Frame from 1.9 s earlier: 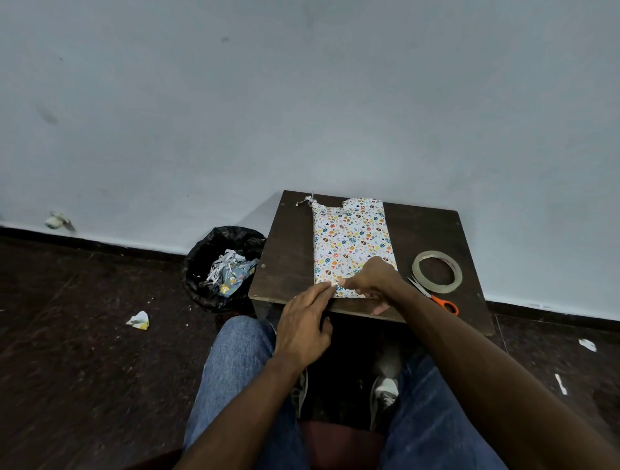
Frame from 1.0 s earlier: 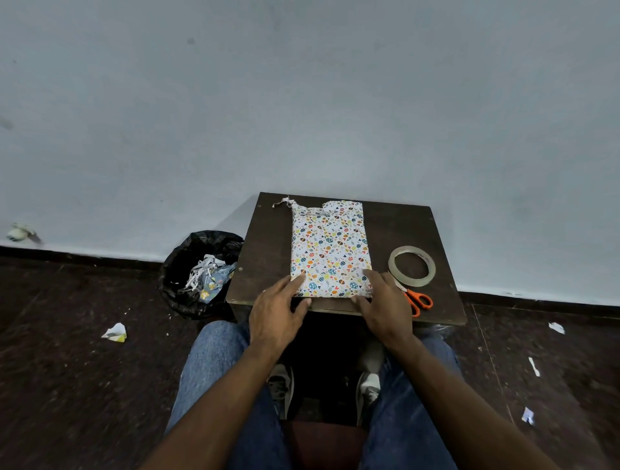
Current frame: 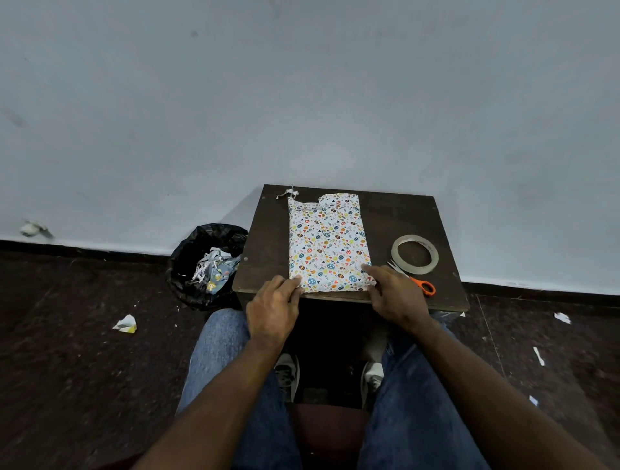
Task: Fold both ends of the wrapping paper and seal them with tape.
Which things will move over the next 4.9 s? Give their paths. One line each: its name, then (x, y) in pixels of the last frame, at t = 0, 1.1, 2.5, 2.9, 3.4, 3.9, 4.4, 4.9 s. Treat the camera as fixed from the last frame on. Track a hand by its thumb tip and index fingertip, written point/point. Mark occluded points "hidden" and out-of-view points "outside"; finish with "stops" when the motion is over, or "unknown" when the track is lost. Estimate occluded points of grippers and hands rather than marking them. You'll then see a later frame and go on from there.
roll of clear tape: (415, 254) (349, 258) (347, 273) (355, 285) (344, 291) (345, 294) stops
left hand: (301, 296)/(299, 283) (321, 260)/(325, 262) (323, 280)/(325, 287) (326, 282)/(326, 288) (336, 280)/(333, 261) (338, 283)/(342, 284) (339, 281)/(342, 285) (345, 286)/(339, 265)
right hand: (371, 285)/(362, 265) (348, 280)/(346, 274) (338, 295)/(338, 292) (343, 298)/(344, 291) (344, 292)/(339, 281) (341, 293)/(336, 280) (340, 292)/(339, 278) (347, 301)/(347, 272)

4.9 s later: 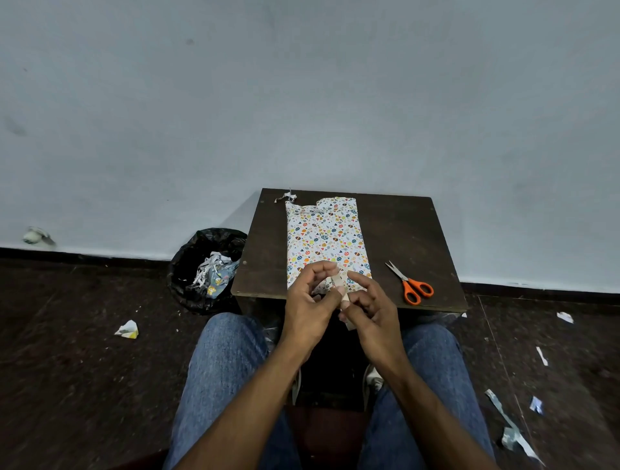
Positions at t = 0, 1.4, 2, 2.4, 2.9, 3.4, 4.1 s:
roll of clear tape: (344, 298) (333, 304) (331, 303) (335, 309) (338, 313) (342, 314) (353, 302)
orange-handled scissors: (409, 282) (392, 266) (378, 288) (365, 295) (367, 298) (413, 279) (411, 280)
left hand: (341, 289)/(336, 267) (330, 276)/(330, 261) (325, 275)/(328, 259) (331, 283)/(339, 268) (330, 287)/(336, 267) (335, 291)/(338, 266) (340, 283)/(334, 247)
right hand: (344, 303)/(344, 275) (395, 280)/(396, 286) (374, 313)/(387, 309) (366, 317)/(390, 300) (365, 316)/(393, 302) (409, 294)/(431, 295) (341, 310)/(347, 312)

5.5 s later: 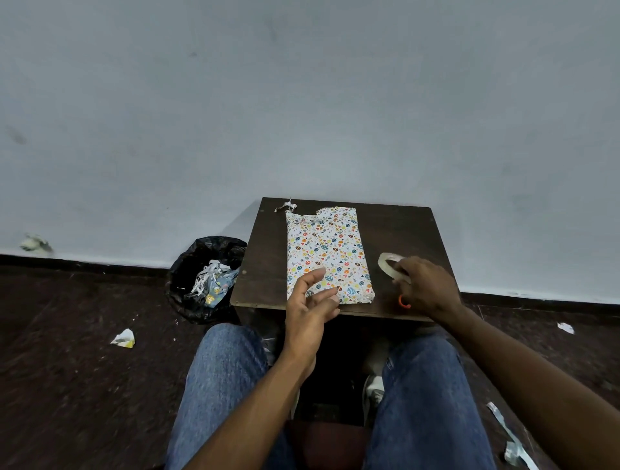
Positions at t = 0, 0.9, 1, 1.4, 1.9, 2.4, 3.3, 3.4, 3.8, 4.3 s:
left hand: (336, 297)/(328, 273) (338, 306)/(338, 280) (337, 309)/(344, 286) (343, 310)/(342, 280) (342, 317)/(344, 279) (336, 320)/(343, 280) (335, 321)/(343, 281) (336, 322)/(343, 281) (336, 321)/(343, 280) (341, 313)/(343, 281)
right hand: (398, 279)/(397, 270) (339, 282)/(341, 286) (346, 287)/(349, 293) (369, 302)/(375, 308) (365, 296)/(371, 303) (361, 294)/(372, 301) (369, 295)/(368, 286) (371, 294)/(369, 285) (388, 294)/(386, 284) (385, 279)/(386, 279)

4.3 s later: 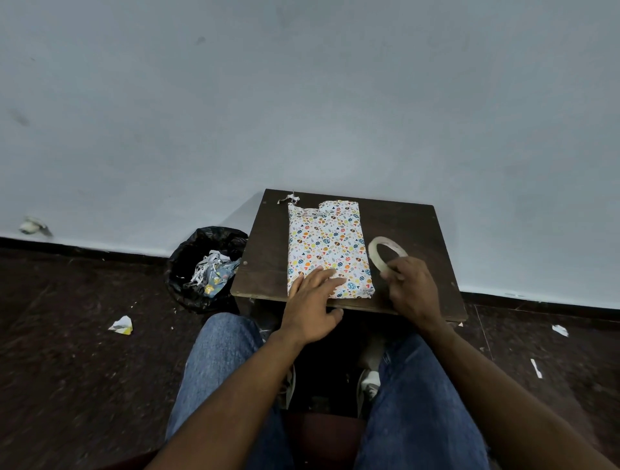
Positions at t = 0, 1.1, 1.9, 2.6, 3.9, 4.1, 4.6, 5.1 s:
roll of clear tape: (388, 258) (358, 279) (351, 297) (349, 297) (351, 306) (350, 303) (345, 305) (344, 307)
orange-handled scissors: (418, 286) (418, 286) (418, 286) (418, 286) (418, 286) (418, 285) (422, 285) (400, 285)
left hand: (341, 307)/(344, 275) (330, 277)/(333, 280) (340, 271)/(339, 265) (349, 283)/(353, 283) (346, 288)/(348, 256) (343, 289)/(348, 256) (335, 289)/(341, 253) (337, 279)/(341, 253)
right hand: (386, 275)/(387, 274) (346, 301)/(349, 297) (348, 301)/(341, 275) (346, 291)/(345, 281) (395, 291)/(390, 292) (404, 290)/(418, 300) (413, 293)/(436, 298) (401, 295)/(413, 301)

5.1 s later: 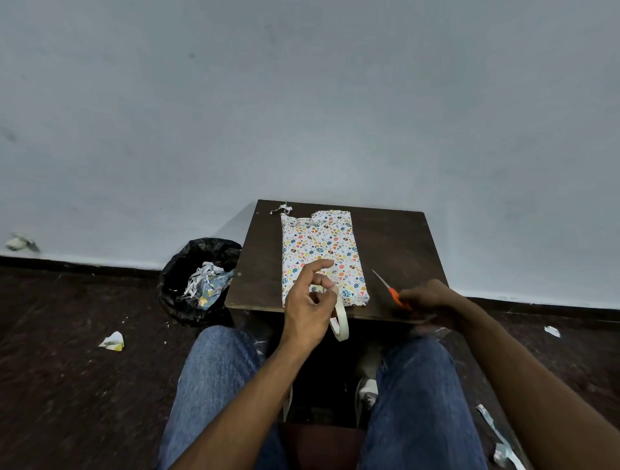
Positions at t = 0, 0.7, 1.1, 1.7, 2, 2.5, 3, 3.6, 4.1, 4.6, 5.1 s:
roll of clear tape: (339, 316) (343, 328) (345, 329) (345, 332) (345, 332) (346, 330) (358, 312) (366, 277) (358, 273) (384, 270) (405, 266)
orange-handled scissors: (393, 293) (373, 310) (372, 307) (373, 311) (374, 315) (400, 295) (406, 296) stops
left hand: (332, 288)/(335, 262) (341, 300)/(347, 273) (343, 301)/(349, 276) (341, 302)/(346, 279) (340, 304)/(344, 279) (343, 301)/(343, 273) (350, 307)/(341, 262) (341, 291)/(310, 253) (340, 284)/(306, 252) (327, 290)/(297, 257) (324, 294)/(305, 263)
right hand: (395, 302)/(407, 308) (374, 336)/(393, 312) (375, 325)/(395, 310) (374, 327)/(404, 315) (371, 334)/(395, 324) (396, 312)/(420, 306) (384, 298)/(390, 303) (347, 298)/(355, 296) (342, 296)/(348, 292) (377, 285)/(383, 285) (382, 273)/(379, 268)

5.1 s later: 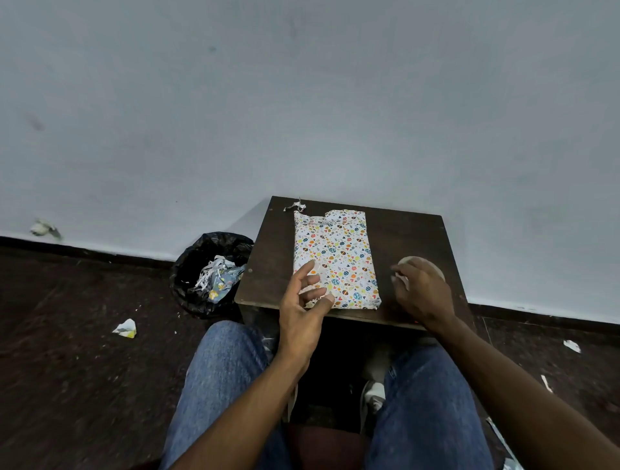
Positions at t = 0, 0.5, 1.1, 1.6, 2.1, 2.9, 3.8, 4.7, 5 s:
left hand: (335, 296)/(317, 263) (327, 300)/(318, 265) (288, 304)/(302, 283) (291, 311)/(302, 288) (302, 301)/(302, 289) stops
right hand: (395, 277)/(392, 272) (322, 272)/(323, 275) (311, 306)/(313, 314) (305, 304)/(304, 313) (303, 304)/(303, 314) (302, 301)/(300, 312) (301, 298)/(303, 313) (309, 296)/(327, 296) (330, 303)/(344, 314)

